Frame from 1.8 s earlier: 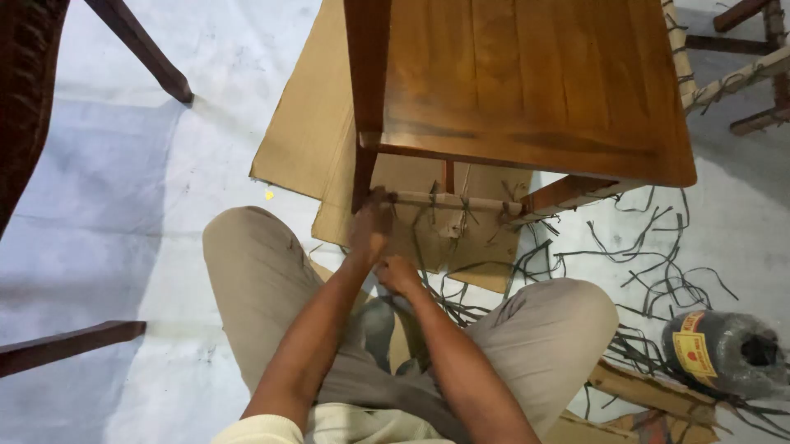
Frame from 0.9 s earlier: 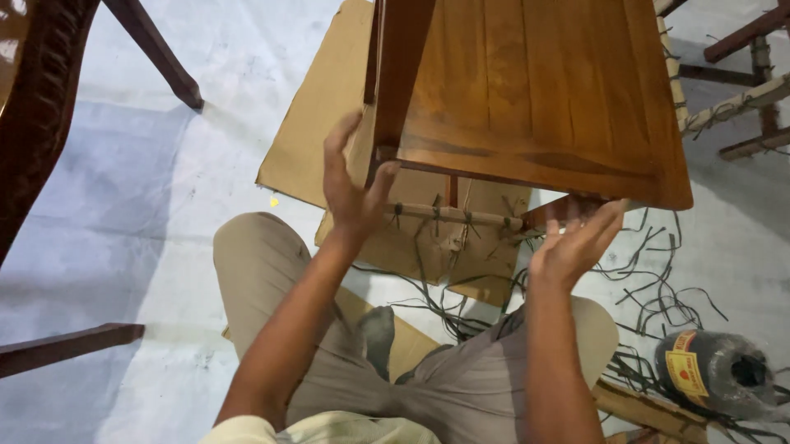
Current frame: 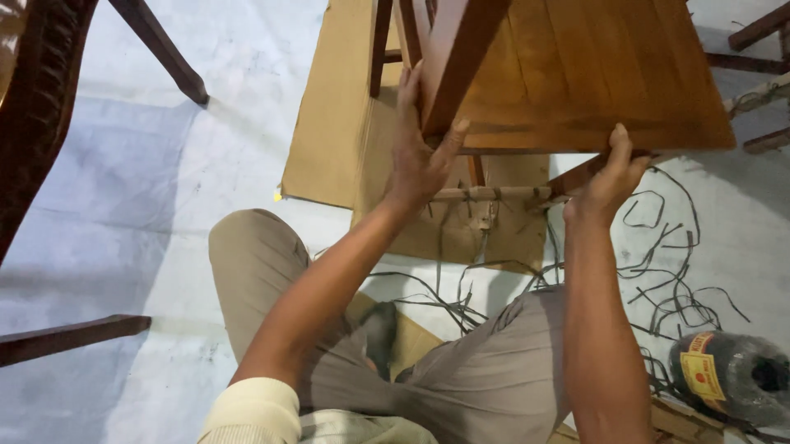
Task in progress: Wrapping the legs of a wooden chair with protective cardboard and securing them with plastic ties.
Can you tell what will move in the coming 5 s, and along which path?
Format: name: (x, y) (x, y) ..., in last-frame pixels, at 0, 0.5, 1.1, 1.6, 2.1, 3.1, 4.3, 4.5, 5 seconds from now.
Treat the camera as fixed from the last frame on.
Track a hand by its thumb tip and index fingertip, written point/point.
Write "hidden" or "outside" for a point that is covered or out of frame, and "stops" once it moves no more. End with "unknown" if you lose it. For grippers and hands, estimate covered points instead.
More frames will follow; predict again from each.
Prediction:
wooden chair with slatted seat: (562, 74) (559, 94) (547, 96) stops
left hand: (463, 121)/(417, 67) (414, 201)/(399, 157) (396, 294)/(393, 282) (398, 298)/(394, 287) (396, 280)/(405, 255) (397, 237)/(392, 235) (408, 242)/(399, 247) (415, 243)/(407, 248) (446, 314)/(443, 330)
right hand: (622, 132)/(635, 118) (596, 167)/(585, 161) (421, 256)/(440, 263) (405, 296)/(417, 286) (400, 272)/(400, 271) (437, 247)/(437, 243) (433, 249)/(432, 243) (443, 254)/(446, 253) (407, 338)/(412, 344)

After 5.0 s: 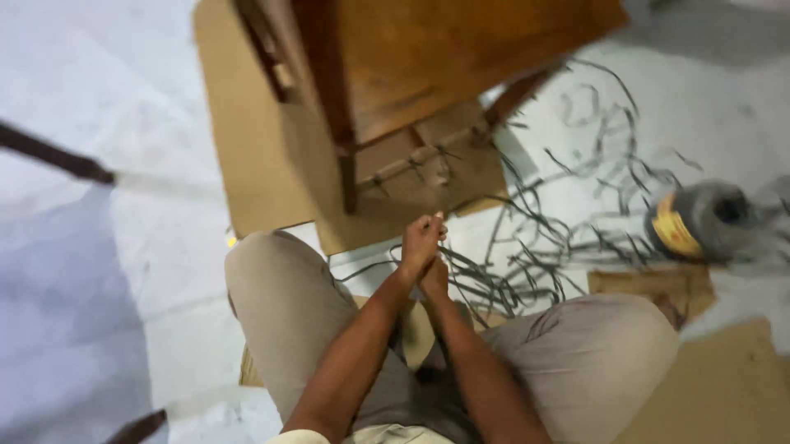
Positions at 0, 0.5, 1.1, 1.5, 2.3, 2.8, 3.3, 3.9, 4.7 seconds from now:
narrow cardboard strip: (644, 282) (644, 282) (644, 282) (644, 282) (651, 290) (638, 272) (574, 141) (454, 113) (376, 195)
left hand: (439, 215)/(443, 230) (520, 287)/(514, 305) (580, 320)/(567, 302) (577, 319)/(566, 303) (527, 311)/(518, 302) (519, 305)/(514, 292) (509, 286)/(506, 265) (478, 273)/(527, 200) (404, 229)/(396, 216)
right hand: (416, 259)/(423, 263) (444, 333)/(451, 335) (539, 317)/(526, 314) (579, 316)/(575, 318) (621, 280)/(631, 279) (600, 247)/(634, 239) (567, 182)/(614, 169) (599, 208)/(599, 205) (459, 245)/(457, 225)

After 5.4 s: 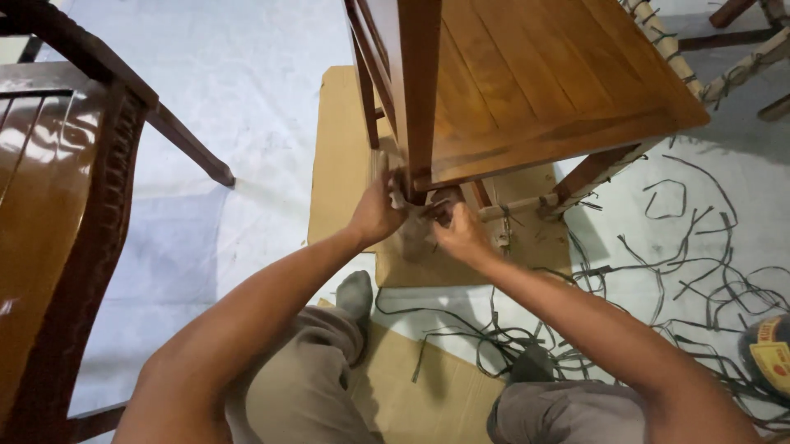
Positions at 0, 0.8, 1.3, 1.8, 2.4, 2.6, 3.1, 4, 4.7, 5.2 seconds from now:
narrow cardboard strip: (407, 210) (407, 231) (410, 237) (410, 240) (413, 232) (411, 233) (437, 228) (442, 254) stops
left hand: (408, 209)/(385, 151) (426, 213)/(403, 192) (426, 217)/(409, 193) (425, 216)/(407, 195) (427, 210)/(403, 190) (424, 213)/(401, 194) (449, 209)/(419, 195) (451, 298)/(437, 281) (518, 378)/(519, 361) (510, 382)/(518, 368)
right hand: (429, 221)/(441, 214) (408, 232)/(413, 214) (407, 223)/(412, 207) (408, 223)/(415, 212) (413, 224)/(415, 214) (416, 213)/(415, 210) (436, 233)/(435, 222) (567, 310)/(581, 307) (575, 387)/(583, 383) (647, 367)/(656, 360)

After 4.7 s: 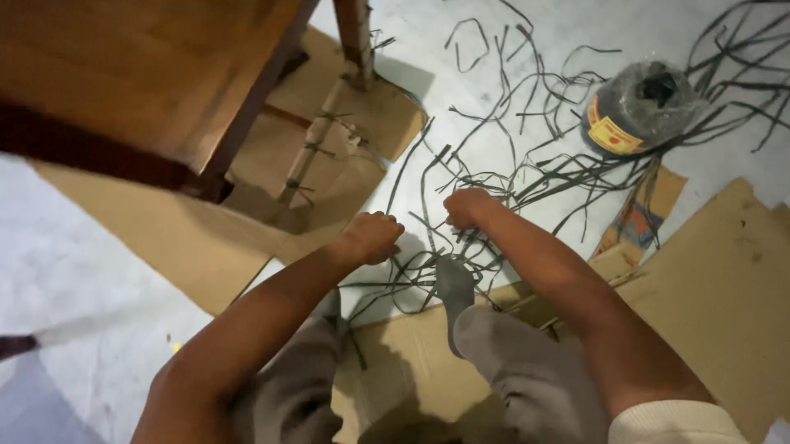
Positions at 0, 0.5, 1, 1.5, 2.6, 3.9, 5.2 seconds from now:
narrow cardboard strip: (253, 203) (253, 203) (253, 203) (253, 203) (253, 203) (291, 170) (277, 183)
black plastic tie: hidden (505, 111) (502, 113) (485, 130) (333, 212) (291, 176) (280, 210)
left hand: (397, 253)/(392, 238) (401, 254)/(403, 238) (392, 281)/(393, 263) (397, 266)/(398, 252) (295, 220)/(297, 233) (312, 190)/(289, 156) (290, 213)/(296, 213)
right hand: (448, 222)/(455, 213) (492, 167)/(497, 156) (499, 139)/(500, 128) (494, 155)/(493, 145) (392, 204)/(395, 209) (285, 185)/(297, 164) (317, 227)/(312, 221)

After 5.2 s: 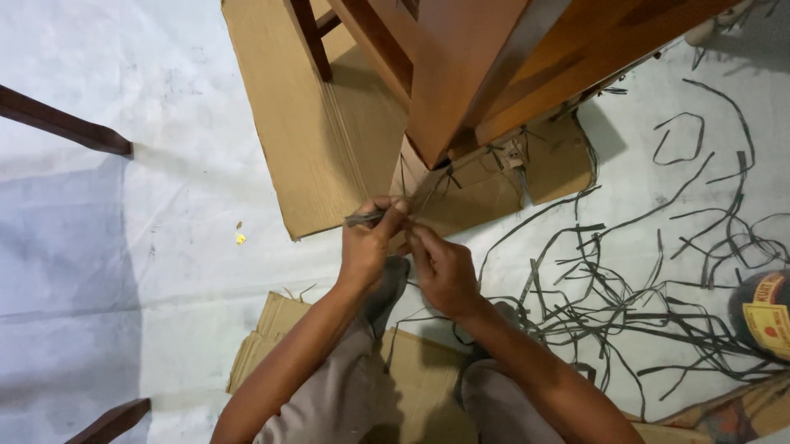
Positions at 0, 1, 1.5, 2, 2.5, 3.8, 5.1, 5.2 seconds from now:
black plastic tie: (401, 210) (412, 199) (418, 195) (414, 200) (415, 195) stops
left hand: (399, 205)/(402, 204) (423, 229)/(423, 218) (405, 217)/(408, 202) (375, 196)/(393, 192) (404, 192)/(414, 197) (389, 194)/(384, 199) (417, 218)/(413, 210) (417, 214)/(414, 207)
right hand: (417, 237)/(412, 223) (418, 198)/(416, 190) (432, 202)/(428, 188) (424, 211)/(425, 201) (431, 202)/(431, 200) (445, 192)/(451, 188) (429, 201)/(422, 182) (425, 198)/(420, 182)

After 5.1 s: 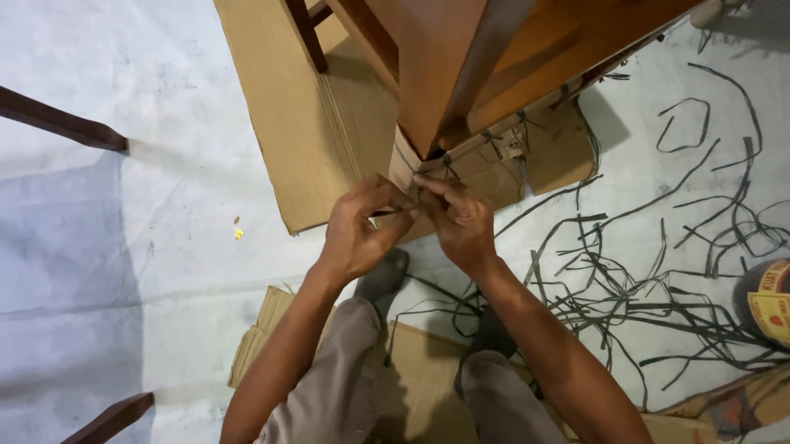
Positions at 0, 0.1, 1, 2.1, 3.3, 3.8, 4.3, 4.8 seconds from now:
black plastic tie: (411, 191) (411, 191) (414, 180) (420, 173) (422, 175) (425, 177) (418, 176) (412, 183)
left hand: (412, 216)/(408, 208) (411, 212)/(409, 206) (408, 181)/(408, 179) (409, 184)/(411, 184) (408, 185)/(412, 186) (403, 177)/(409, 184) (394, 161)/(402, 167) (376, 170)/(388, 175)
right hand: (425, 199)/(418, 179) (421, 196)/(416, 180) (425, 192)/(424, 184) (427, 192)/(423, 180) (421, 201)/(414, 189) (425, 196)/(418, 186) (443, 193)/(445, 185) (436, 212)/(439, 210)

